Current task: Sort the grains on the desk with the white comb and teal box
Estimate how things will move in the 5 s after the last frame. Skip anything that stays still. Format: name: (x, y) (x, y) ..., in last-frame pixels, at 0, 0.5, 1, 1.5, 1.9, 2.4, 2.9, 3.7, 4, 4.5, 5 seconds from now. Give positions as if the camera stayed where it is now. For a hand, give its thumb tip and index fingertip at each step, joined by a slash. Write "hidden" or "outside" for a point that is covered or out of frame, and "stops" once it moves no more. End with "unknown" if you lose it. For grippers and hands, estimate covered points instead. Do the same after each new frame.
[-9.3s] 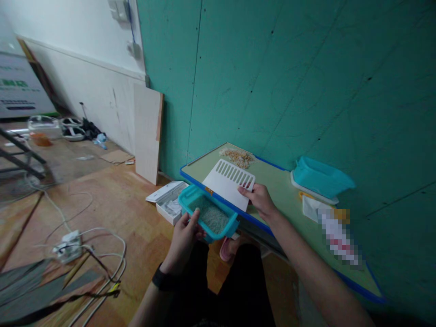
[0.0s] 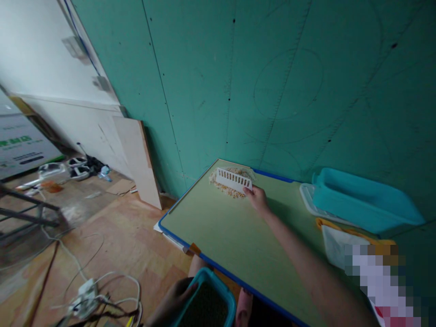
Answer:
white slotted plastic comb: (233, 180) (235, 182) (233, 182) (230, 184) (233, 183) (234, 184) (234, 181) (228, 187) (227, 190) (224, 195) (224, 196)
teal box with green and yellow beans: (206, 302) (205, 303) (206, 302) (206, 302) (205, 309) outside outside (198, 314) (201, 310) (195, 317) (198, 311)
left hand: (202, 284)/(200, 291) (200, 287)/(202, 290) (201, 284)/(200, 291) (198, 282)/(201, 291) (194, 295)/(196, 292) (177, 322)/(185, 314) outside (182, 313)/(184, 324) (181, 312)/(187, 324) (173, 326)/outside (174, 324)/outside
right hand: (243, 187)/(242, 190) (245, 187)/(245, 191) (242, 187)/(242, 191) (240, 188)/(240, 191) (242, 189)/(243, 193) (243, 189)/(244, 192) (242, 189)/(241, 190) (236, 195)/(236, 192) (233, 198)/(234, 194) (231, 202)/(233, 199) (231, 203)/(233, 198)

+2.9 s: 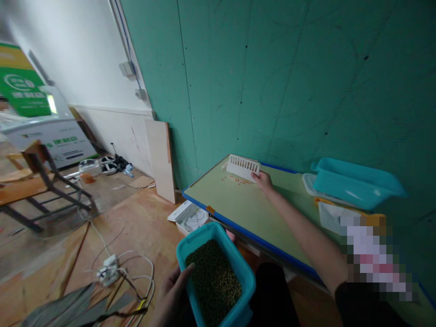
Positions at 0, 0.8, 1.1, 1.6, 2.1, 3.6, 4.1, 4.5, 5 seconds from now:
white slotted plastic comb: (243, 167) (237, 171) (236, 173) (235, 175) (234, 175) (226, 180) (225, 187) (227, 207) (243, 181)
teal box with green and yellow beans: (215, 275) (213, 243) (215, 242) (211, 246) (212, 245) (211, 246) (210, 243) (210, 244) (213, 242)
left hand: (197, 267)/(199, 268) (203, 238)/(203, 251) (201, 238)/(204, 253) (196, 247)/(202, 260) (196, 248)/(201, 259) (196, 248)/(201, 259) (197, 238)/(199, 250) (196, 236)/(199, 248) (200, 240)/(203, 253)
right hand: (249, 174)/(249, 175) (244, 178)/(244, 176) (242, 179)/(243, 177) (240, 180)/(242, 180) (240, 180)/(241, 178) (233, 185)/(235, 184) (232, 195)/(235, 193) (239, 217)/(238, 213) (250, 186)/(252, 186)

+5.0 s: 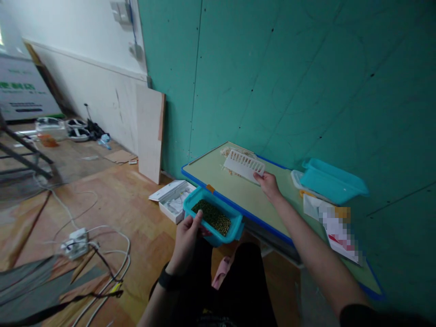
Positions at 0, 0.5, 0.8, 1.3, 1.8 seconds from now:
white slotted plastic comb: (244, 166) (242, 167) (240, 169) (238, 170) (234, 172)
right hand: (252, 172)/(251, 172) (250, 173)/(249, 174) (248, 174)/(248, 174) (246, 176)/(246, 175) (244, 180)/(243, 180)

